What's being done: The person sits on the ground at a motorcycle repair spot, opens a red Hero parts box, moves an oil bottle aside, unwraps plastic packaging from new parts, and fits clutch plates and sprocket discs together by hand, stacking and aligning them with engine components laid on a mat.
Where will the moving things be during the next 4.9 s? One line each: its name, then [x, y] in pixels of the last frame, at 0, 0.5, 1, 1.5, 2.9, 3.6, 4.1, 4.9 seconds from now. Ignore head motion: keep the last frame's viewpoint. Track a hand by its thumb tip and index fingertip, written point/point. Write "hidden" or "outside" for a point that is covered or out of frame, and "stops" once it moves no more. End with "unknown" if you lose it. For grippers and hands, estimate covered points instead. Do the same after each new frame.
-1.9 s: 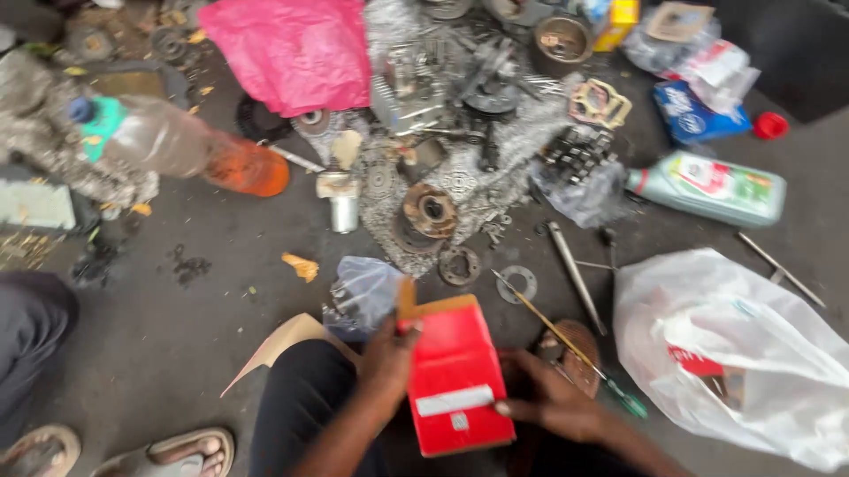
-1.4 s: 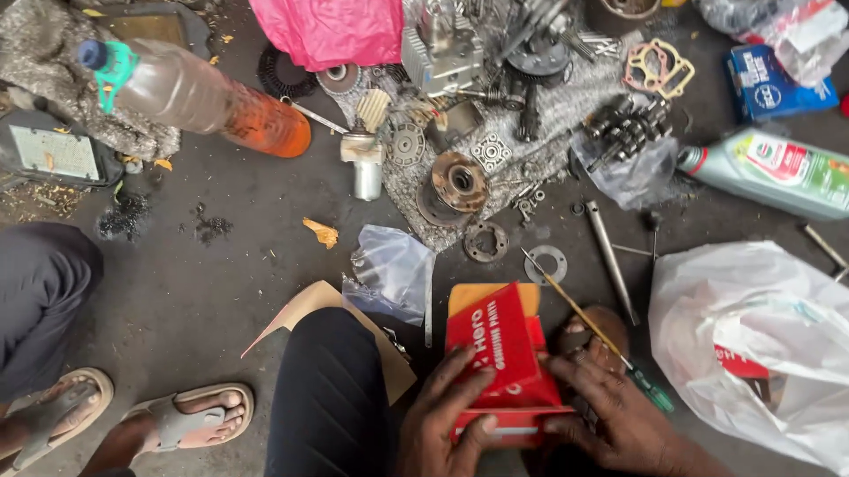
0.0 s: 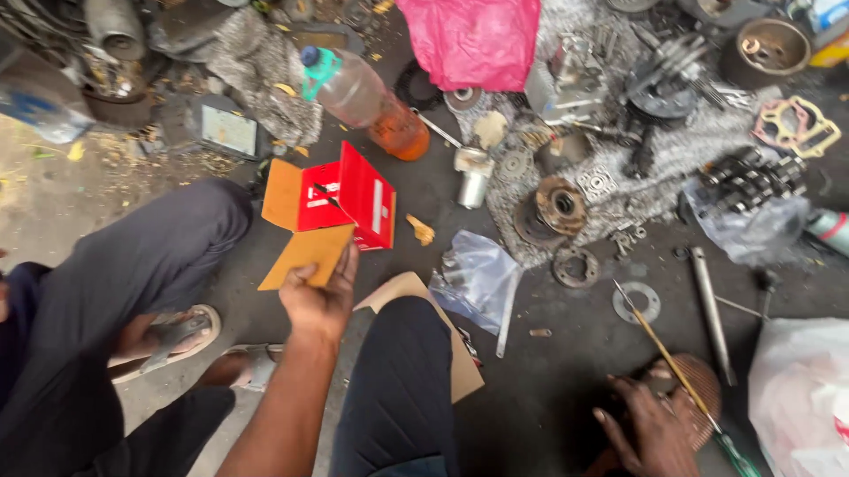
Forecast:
red Hero parts box: [338, 205] [342, 224] stops
clear plastic parts bag: [476, 280] [476, 280] [476, 280] [476, 280] [486, 272] [598, 411] [604, 425] [460, 280]
left hand: [313, 267]/[320, 232] [489, 326]/[487, 300] [543, 347]/[541, 338] [598, 300]/[598, 291] [460, 280]/[468, 267] [590, 441]/[617, 412] [612, 466]/[614, 401] [478, 335]/[462, 318]
right hand: [602, 413]/[617, 380] [604, 414]/[610, 384] [603, 421]/[611, 395] [606, 423]/[611, 397] [608, 425]/[613, 400] [639, 422]/[632, 414] [625, 439]/[613, 388] [610, 418]/[609, 404]

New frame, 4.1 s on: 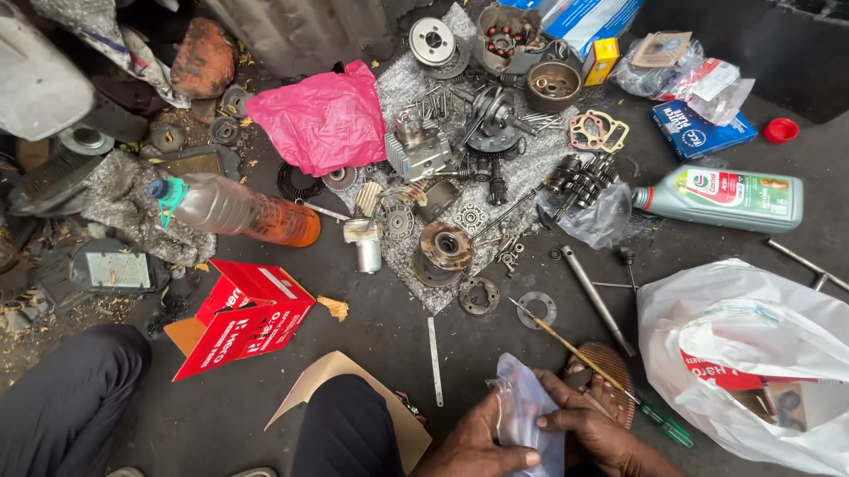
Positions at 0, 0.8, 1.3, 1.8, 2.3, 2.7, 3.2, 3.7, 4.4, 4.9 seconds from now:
clear plastic parts bag: [528, 413] [373, 326] [389, 311] [382, 322] stops
rusty flanged disc with bearing: [446, 245] [446, 245] [446, 245] [445, 248] [451, 320] [511, 382] [513, 385] [504, 385] [504, 382] [489, 365]
left hand: [524, 449]/[521, 389] [400, 373]/[382, 362] [373, 305]/[360, 280] [433, 261]/[420, 252] [427, 341]/[418, 333] [481, 388]/[478, 374] [481, 388]/[479, 366] [478, 393]/[476, 367] [490, 402]/[484, 386] [477, 390]/[471, 375]
right hand: [541, 420]/[529, 377] [537, 405]/[535, 393] [538, 401]/[537, 393] [539, 401]/[538, 393] [538, 382]/[533, 377] [545, 379]/[537, 378] [554, 385]/[537, 383] [552, 388]/[541, 377] [542, 382]/[540, 384] [524, 446]/[523, 445]

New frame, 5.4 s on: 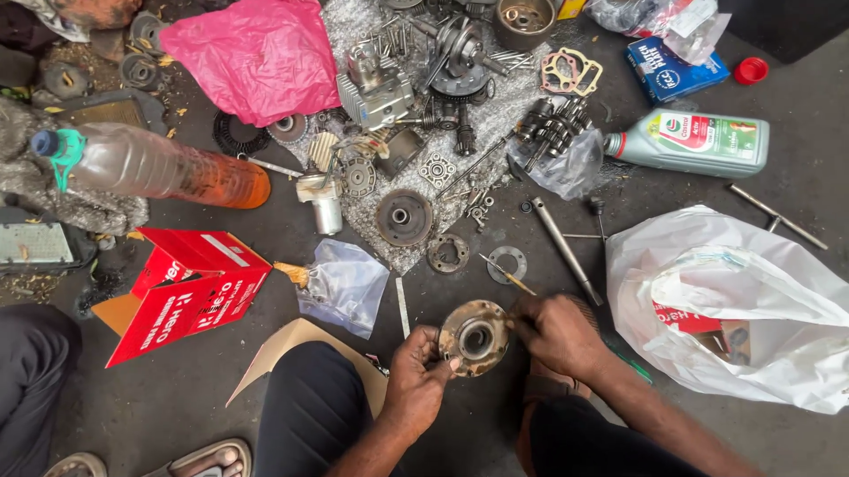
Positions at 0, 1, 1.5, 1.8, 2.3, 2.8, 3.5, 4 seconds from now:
rusty flanged disc with bearing: [475, 338] [468, 324] [467, 336] [474, 345] [449, 327] [452, 331] [491, 315] [479, 337]
left hand: [458, 360]/[453, 345] [451, 346]/[440, 306] [457, 335]/[452, 299] [464, 339]/[458, 304] [424, 304]/[444, 288] [411, 297]/[461, 281] [460, 294]/[460, 292] [463, 313]/[495, 293]
right hand: [510, 326]/[512, 319] [501, 352]/[498, 334] [486, 371]/[492, 360] [493, 334]/[510, 345] [527, 302]/[529, 285] [524, 307]/[527, 285] [496, 334]/[491, 301] [521, 358]/[518, 345]

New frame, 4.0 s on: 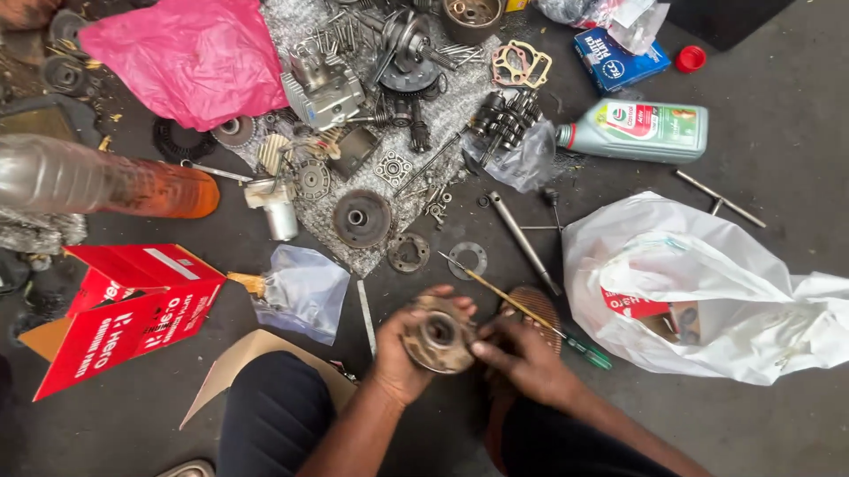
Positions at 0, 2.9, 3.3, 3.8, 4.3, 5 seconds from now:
rusty flanged disc with bearing: [439, 334] [354, 143] [390, 242] [376, 303] [388, 317] [449, 306]
long screwdriver with green handle: [524, 310] hidden [681, 173] [489, 262] [478, 305] [436, 267]
left hand: [417, 312]/[450, 289] [320, 117]/[350, 126] [328, 176]/[362, 195] [300, 272]/[371, 255] [349, 297]/[389, 261] [416, 297]/[418, 281]

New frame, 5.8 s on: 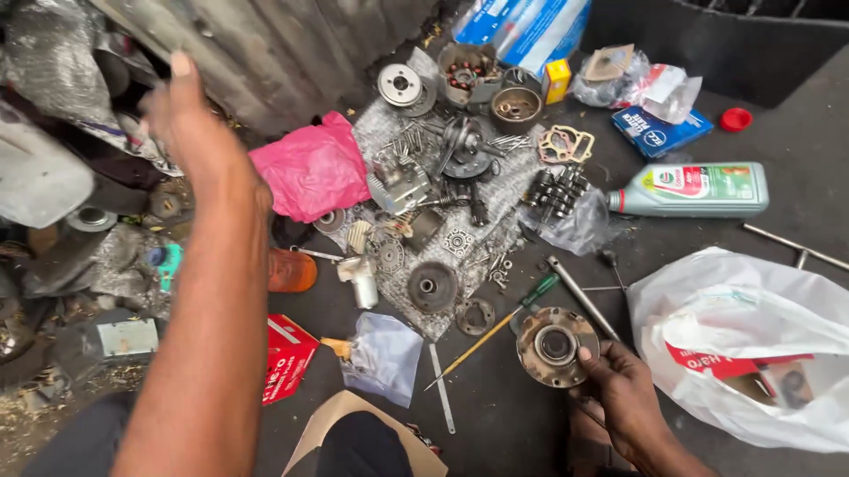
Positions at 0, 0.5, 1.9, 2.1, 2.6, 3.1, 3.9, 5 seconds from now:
rusty flanged disc with bearing: [557, 347] [563, 341] [436, 262] [451, 261] stops
dark round clutch drum: [431, 286] hidden [355, 336] [362, 337] [398, 342] [332, 405] [352, 398] [484, 404]
long screwdriver with green handle: [491, 333] [491, 333] [491, 333] [491, 333] [491, 333] [494, 335] [549, 255] [687, 404]
left hand: [172, 49]/[175, 53] [598, 164]/[577, 130] [326, 323]/[360, 314] [318, 315]/[372, 309] [379, 328]/[398, 320] [306, 391]/[327, 377] [342, 390]/[344, 387] [464, 343]/[495, 372]
right hand: [583, 348]/[577, 354] [587, 348]/[582, 353] [436, 260]/[437, 237] [451, 318]/[405, 271] [520, 378]/[507, 348] [479, 354]/[474, 348] [544, 324]/[531, 305] [542, 403]/[548, 402]

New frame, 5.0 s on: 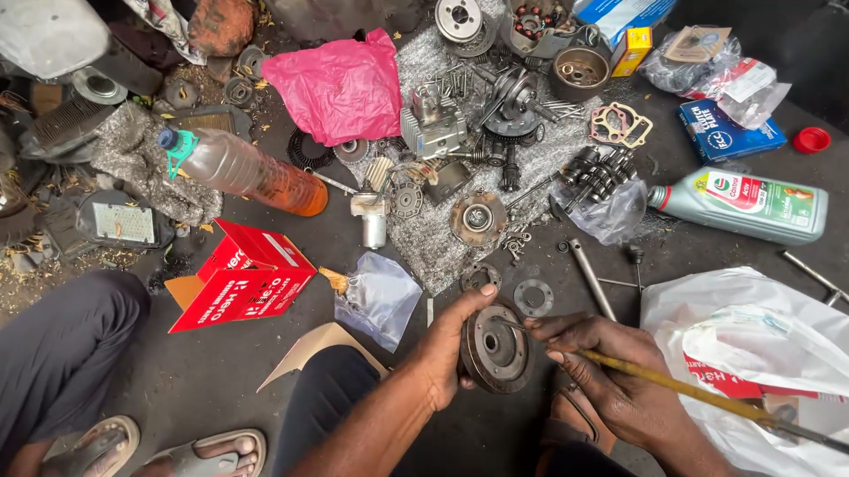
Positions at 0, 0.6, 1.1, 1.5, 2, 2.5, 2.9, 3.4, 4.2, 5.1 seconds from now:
dark round clutch drum: [495, 347] [491, 339] [498, 353] [508, 358] [503, 351] [419, 291] [431, 323] [503, 346] [434, 250] [436, 229]
long screwdriver with green handle: [690, 390] [698, 376] [696, 416] [712, 418] [685, 353] [585, 304] [645, 272] [720, 378] [555, 338] [520, 312]
left hand: [487, 285]/[509, 321] [489, 317]/[473, 326] [477, 307]/[513, 324] [487, 307]/[525, 330] [507, 337]/[489, 339] [431, 306]/[407, 296] [427, 302]/[417, 307] [492, 376]/[484, 343] [426, 236]/[427, 241] [439, 243]/[433, 243]
right hand: [555, 358]/[561, 357] [556, 366]/[576, 371] [543, 374]/[541, 364] [553, 369]/[549, 362] [562, 367]/[558, 361] [567, 381]/[571, 367] [639, 342]/[629, 330] [644, 388]/[641, 369] [600, 392]/[602, 377] [607, 351]/[595, 313]

